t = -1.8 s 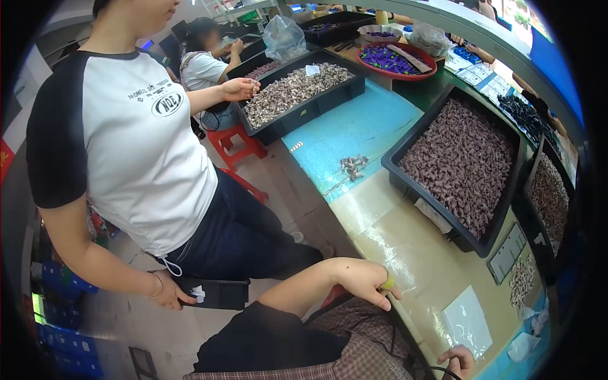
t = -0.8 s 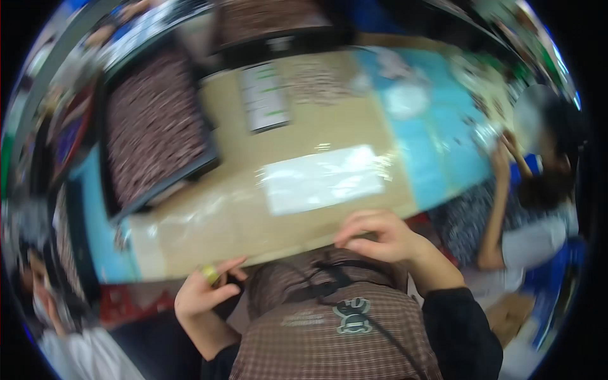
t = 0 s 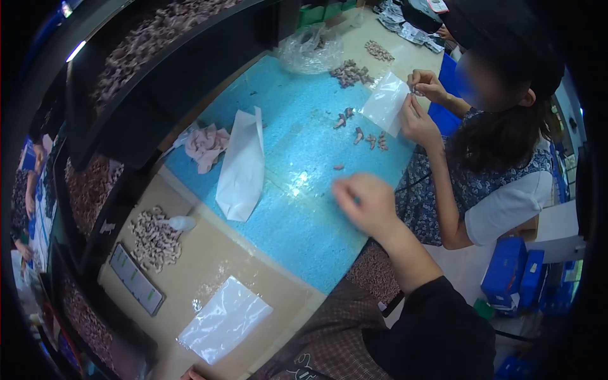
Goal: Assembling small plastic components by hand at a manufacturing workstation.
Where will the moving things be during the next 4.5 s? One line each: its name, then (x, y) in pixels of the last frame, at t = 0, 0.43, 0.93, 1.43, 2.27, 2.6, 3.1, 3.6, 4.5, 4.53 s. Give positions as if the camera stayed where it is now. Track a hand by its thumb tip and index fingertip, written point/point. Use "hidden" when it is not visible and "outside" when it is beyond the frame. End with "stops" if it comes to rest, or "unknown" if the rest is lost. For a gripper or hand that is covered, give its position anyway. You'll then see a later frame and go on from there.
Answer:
black tray of purple parts: (93, 328) (93, 328) (93, 328) (93, 328) (93, 328) (93, 328) (93, 328) (99, 336) (107, 312) (107, 313)
small purple toy figure body: hidden hidden hidden (315, 203) (269, 336) outside hidden hidden hidden hidden
left hand: (189, 371)/(192, 369) (195, 378)/(199, 376) (192, 375)/(196, 371) outside (245, 367)/(224, 350) outside outside (105, 369)/(108, 358) (105, 361)/(102, 356) (106, 365)/(101, 361)
right hand: (339, 196)/(339, 189) (341, 129)/(341, 117) (284, 278)/(277, 273) (329, 214)/(334, 194) (253, 352)/(231, 348) (242, 358)/(224, 350) (247, 311)/(234, 299) (132, 353)/(124, 319) (158, 101)/(148, 31) (148, 80)/(156, 38)

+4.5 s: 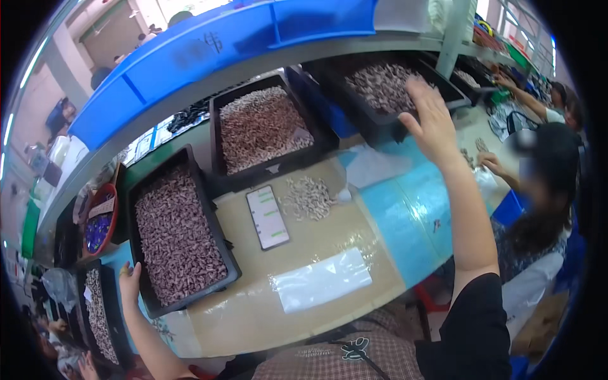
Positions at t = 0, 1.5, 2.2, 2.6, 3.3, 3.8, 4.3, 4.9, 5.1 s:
black tray of purple parts: (179, 236) (186, 193) stops
handful of purple plastic parts: hidden hidden (379, 87) (395, 67) (486, 129) (408, 153) (404, 163) stops
left hand: (136, 272)/(130, 266) (304, 174)/(303, 146) (379, 116)/(362, 73) (385, 86)/(381, 72) (471, 131)/(464, 119) (405, 167)/(401, 154) (401, 159)/(404, 144) (409, 249)/(408, 242) (396, 277)/(396, 268)
right hand: (395, 116)/(402, 98) (395, 114)/(391, 78) (387, 108)/(369, 78) (386, 79)/(382, 75) (480, 123)/(483, 121) (406, 162)/(402, 154) (402, 156)/(400, 145) (404, 343)/(403, 342) (397, 336)/(394, 336)

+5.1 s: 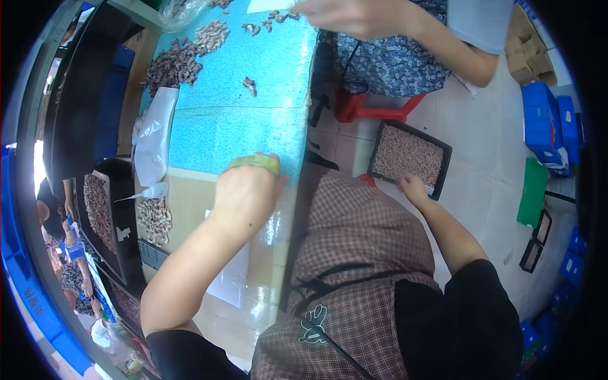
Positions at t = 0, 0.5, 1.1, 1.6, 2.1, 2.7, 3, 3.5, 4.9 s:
red plastic stool: (367, 180) (354, 194) (351, 197) (365, 193) (339, 216) (350, 220) stops
small purple plastic piece: hidden hidden hidden hidden hidden hidden (295, 194) (295, 194) (294, 106)
left hand: (280, 180)/(268, 171) (263, 207)/(251, 187) (254, 207)/(245, 185) (250, 210)/(244, 190) (254, 238)/(239, 219) (286, 285)/(232, 296) (272, 284)/(229, 287) (298, 279)/(268, 280) (382, 378)/(388, 371)
right hand: (399, 180)/(397, 182) (350, 206)/(351, 206) (356, 211)/(354, 213) (365, 207)/(367, 202) (404, 191)/(404, 191) (329, 173)/(326, 168) (326, 192)/(328, 192) (309, 208)/(305, 203) (282, 112)/(279, 104)

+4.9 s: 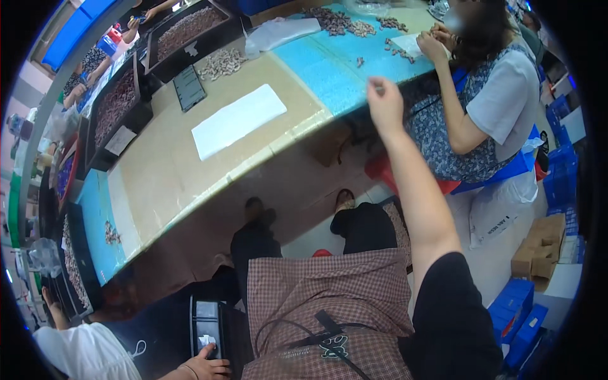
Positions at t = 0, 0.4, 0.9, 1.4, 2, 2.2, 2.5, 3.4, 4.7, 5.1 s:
red plastic stool: (322, 254) (319, 260) (316, 267) hidden hidden hidden hidden hidden hidden hidden
small purple plastic piece: (378, 87) (363, 59) hidden hidden hidden hidden hidden hidden hidden hidden
small purple toy figure body: (360, 62) (360, 62) (360, 62) (360, 62) (360, 62) (360, 62) (360, 62) (360, 62) (257, 181) (211, 156)
left hand: (216, 377)/(227, 376) (215, 377)/(226, 373) (172, 194)/(153, 183) (199, 191)/(173, 173) (191, 177)/(166, 164) (196, 174)/(172, 159) (196, 183)/(174, 169) (185, 188)/(168, 178) (241, 167)/(233, 154) (196, 148)/(197, 145)
right hand: (367, 87)/(369, 84) (325, 183)/(324, 181) (295, 272)/(294, 268) (285, 226)/(285, 223) (299, 179)/(297, 175) (293, 186)/(301, 183) (326, 97)/(337, 107) (374, 68)/(372, 52) (243, 152)/(236, 141) (250, 68)/(243, 67)

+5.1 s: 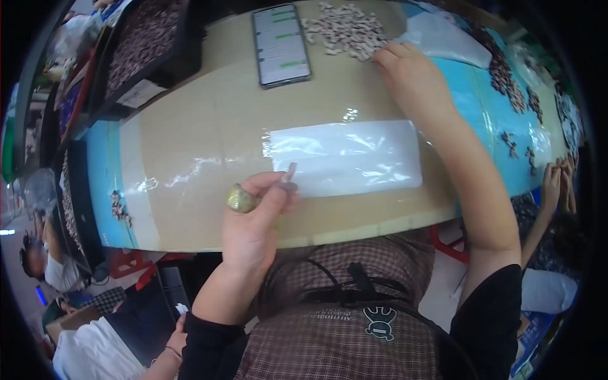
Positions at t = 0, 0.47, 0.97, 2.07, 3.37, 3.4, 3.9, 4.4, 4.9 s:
small purple toy figure body: (287, 182) (297, 184) (330, 172) (339, 196) (341, 198) (341, 198) (339, 222) (345, 223) (356, 189)
small white toy leg: hidden (391, 69) (442, 150) (384, 203) (370, 202) (370, 203) (360, 224) (353, 226) (300, 223)
left hand: (278, 193)/(278, 178) (295, 193)/(290, 174) (329, 182)/(334, 169) (352, 200)/(352, 180) (349, 202)/(348, 183) (350, 202)/(348, 184) (345, 236)/(340, 217) (346, 247)/(338, 219) (274, 234)/(268, 218)
right hand: (392, 71)/(382, 60) (398, 80)/(396, 67) (441, 158)/(446, 144) (394, 208)/(401, 196) (378, 211)/(392, 197) (377, 211)/(389, 198) (367, 227)/(369, 220) (357, 231)/(359, 218) (321, 235)/(325, 204)

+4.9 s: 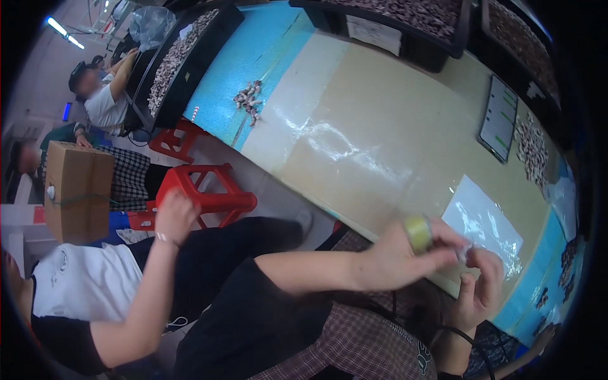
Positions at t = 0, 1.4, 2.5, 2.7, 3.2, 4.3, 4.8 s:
purple toy figure with white legs: hidden hidden (508, 292) (493, 295) (486, 283) (322, 110) (264, 107)
left hand: (446, 251)/(454, 237) (370, 156)/(367, 136) (439, 246)/(458, 236) (482, 290)/(501, 284) (477, 290)/(492, 274) (323, 115)/(321, 107) (276, 108)/(269, 99)
right hand: (467, 274)/(478, 255) (535, 302)/(537, 308) (506, 302)/(507, 299) (494, 305)/(496, 301) (478, 301)/(492, 287) (534, 304)/(537, 295) (537, 298)/(539, 295)

